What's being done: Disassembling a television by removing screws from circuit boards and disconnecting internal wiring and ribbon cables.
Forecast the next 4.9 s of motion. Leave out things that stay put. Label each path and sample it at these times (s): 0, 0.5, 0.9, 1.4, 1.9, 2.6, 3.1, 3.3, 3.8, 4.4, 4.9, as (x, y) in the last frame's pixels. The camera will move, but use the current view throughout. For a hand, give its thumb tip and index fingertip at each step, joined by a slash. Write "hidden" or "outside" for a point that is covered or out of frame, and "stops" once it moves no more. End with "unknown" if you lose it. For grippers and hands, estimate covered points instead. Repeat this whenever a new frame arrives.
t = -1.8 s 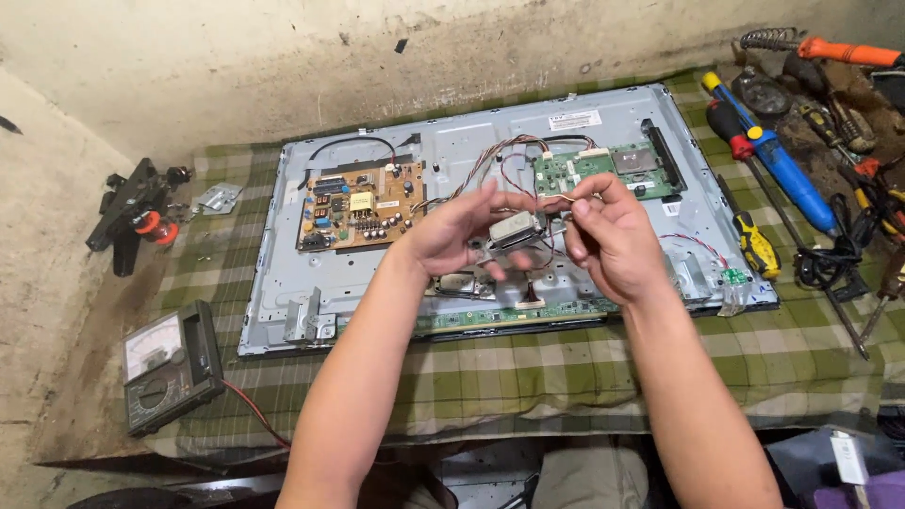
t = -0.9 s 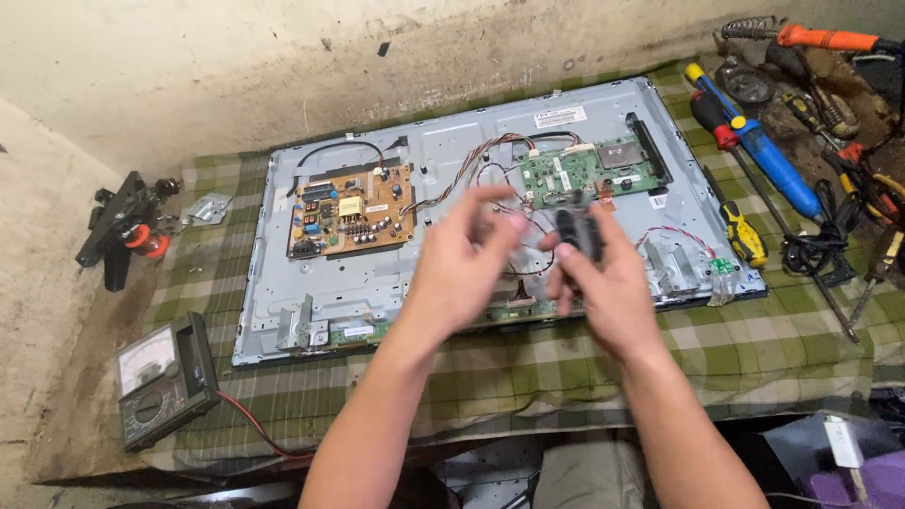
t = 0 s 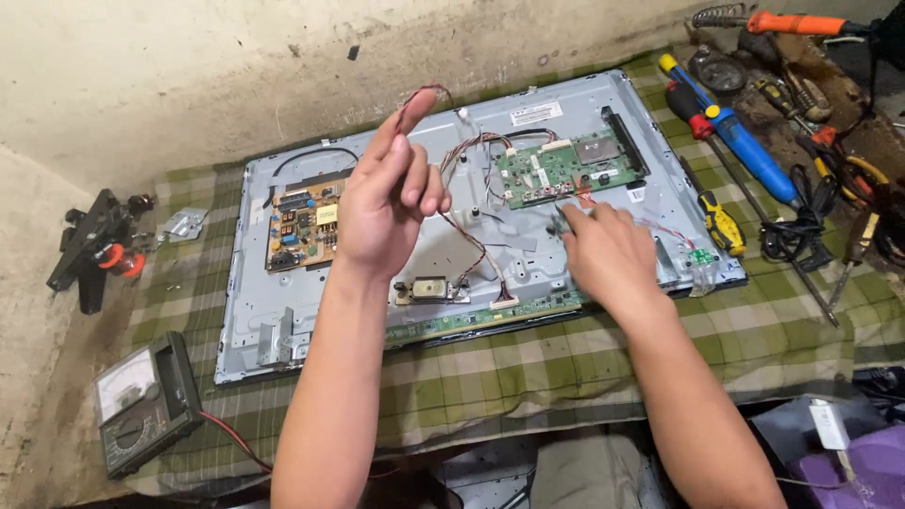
small TV speaker with metal bracket and twisted wire: (563, 222) (559, 211) (572, 223) (471, 242) (296, 274) (48, 203) (74, 428) (62, 415) (58, 402) stops
small TV speaker with metal bracket and twisted wire: (430, 290) (430, 290) (430, 290) (413, 303) (310, 306) (38, 233) (61, 456) (37, 453) (40, 443) stops
analog multimeter with red and black leads: (147, 403) (147, 403) (147, 403) (147, 403) (147, 403) (147, 403) (147, 403) (147, 403) (142, 400) (137, 390) (420, 196)
left hand: (403, 141)/(424, 94) (380, 145)/(393, 95) (360, 156)/(377, 106) (258, 160)/(269, 107) outside (154, 445)/(149, 434) (221, 435)/(201, 431) (195, 433)/(197, 429) (189, 380)/(120, 385) (189, 388)/(102, 386) (461, 240)/(377, 168)
right hand: (564, 233)/(567, 203) (564, 191)/(555, 184) (568, 192)/(550, 176) (643, 89)/(629, 68) (287, 259)/(272, 227) outside (38, 381)/(41, 391) (24, 375)/(46, 356) (303, 480)/(294, 459) (664, 392)/(686, 346) (523, 424)/(540, 357)

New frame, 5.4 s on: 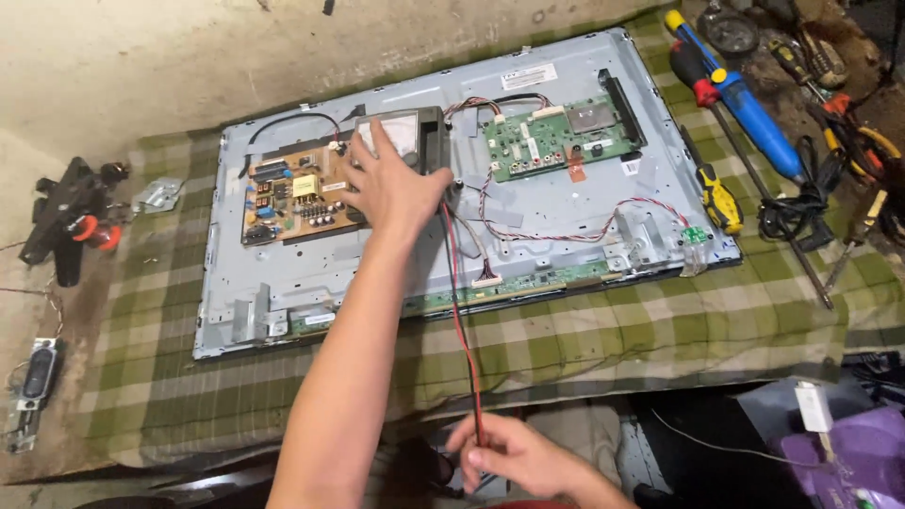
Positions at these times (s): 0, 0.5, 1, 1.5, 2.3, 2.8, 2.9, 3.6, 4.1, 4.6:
analog multimeter with red and black leads: (400, 158) (428, 147) stops
black power cord: (795, 216) (795, 216) (795, 216) (807, 210) (406, 377) (402, 382) (398, 380) (442, 362) (394, 301) (404, 310)
left hand: (448, 172)/(372, 119) (484, 142)/(410, 117) (438, 407)/(409, 367) unknown
right hand: (467, 452)/(451, 448) (499, 425)/(482, 419) (813, 225)/(809, 239) (816, 212)/(836, 183) (758, 355)/(814, 329) (820, 342)/(836, 347) (822, 336)/(833, 336) (682, 346)/(681, 329) (454, 319)/(443, 302) (451, 335)/(456, 317)

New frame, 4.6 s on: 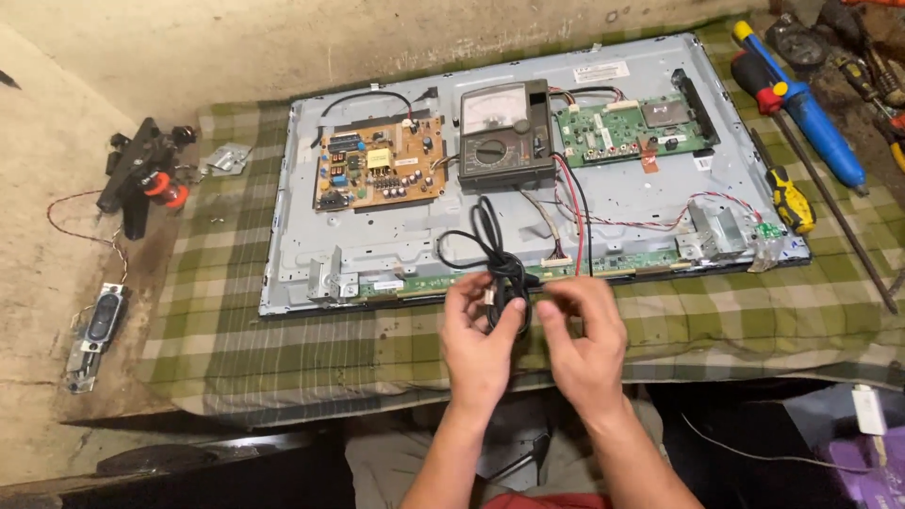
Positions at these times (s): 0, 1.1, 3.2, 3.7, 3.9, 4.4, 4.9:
black power cord: (505, 271) (544, 290) (468, 370) (477, 342) (485, 362) (490, 347) (490, 349)
left hand: (520, 305)/(490, 279) (496, 310)/(484, 295) (275, 247)/(268, 247) (312, 225)/(314, 216) (310, 225)/(314, 215) (315, 219)/(311, 212) (317, 216)/(314, 192)
right hand: (547, 300)/(552, 283) (566, 289)/(566, 302) unknown

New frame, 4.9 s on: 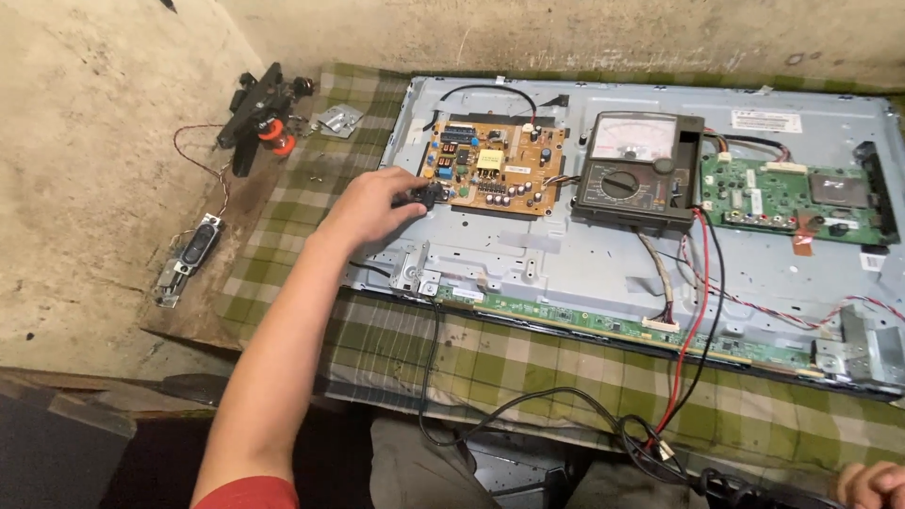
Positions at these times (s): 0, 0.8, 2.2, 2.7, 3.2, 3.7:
black power cord: (559, 390) (555, 375) outside (435, 434) (441, 362) (472, 374)
left hand: (424, 208)/(427, 182) (433, 214)/(436, 177) outside/(602, 504) (446, 443)/(450, 435) (410, 360)/(399, 357) (405, 341)/(393, 320)
right hand: (903, 501)/(879, 483) (765, 450)/(751, 454) outside unknown

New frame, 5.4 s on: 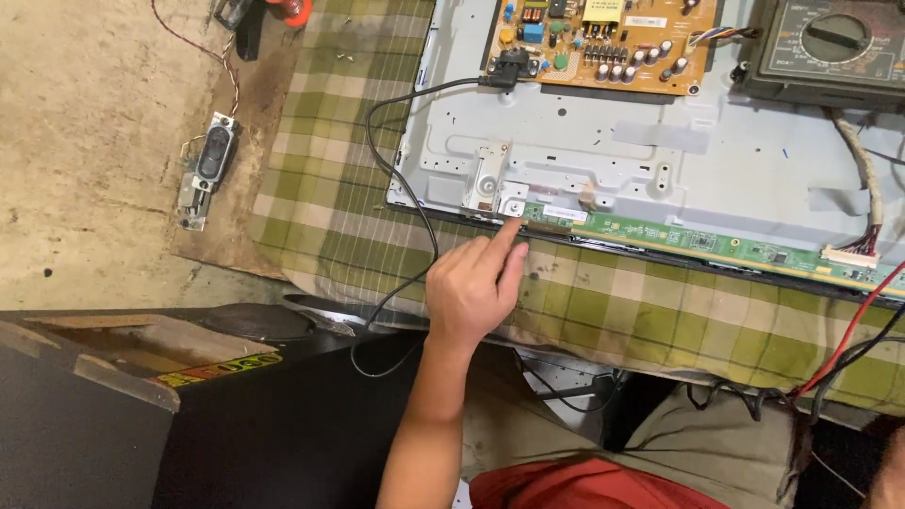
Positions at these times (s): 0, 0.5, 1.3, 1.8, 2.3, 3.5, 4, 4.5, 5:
black power cord: hidden hidden (393, 289) (394, 288) (393, 288) (394, 290) (401, 289) (414, 289) (487, 293)
left hand: (524, 245)/(521, 222) (524, 243)/(525, 225) (519, 243)/(515, 222) (519, 244)/(515, 223) (519, 243)/(515, 222) (640, 274)/(635, 226) (644, 284)/(650, 244) (649, 284)/(655, 242) (656, 282)/(660, 244)

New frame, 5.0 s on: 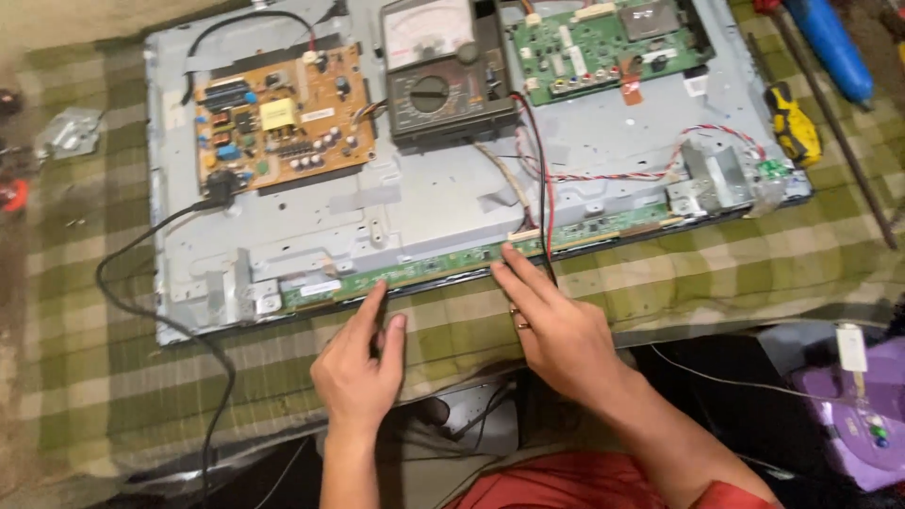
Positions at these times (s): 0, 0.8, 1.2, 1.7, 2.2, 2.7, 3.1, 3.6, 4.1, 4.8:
black power cord: (219, 410) (263, 332) (282, 348) (272, 352) (262, 364) (248, 371) (257, 366) (264, 360) (267, 355) (272, 351)
right hand: (532, 312)/(497, 266) (594, 318)/(602, 248) (603, 317)/(608, 246) (605, 307)/(663, 239) (593, 302)/(648, 235) (543, 319)/(567, 248) (523, 318)/(550, 244) (524, 319)/(554, 244) (527, 320)/(555, 244) (535, 317)/(572, 244)

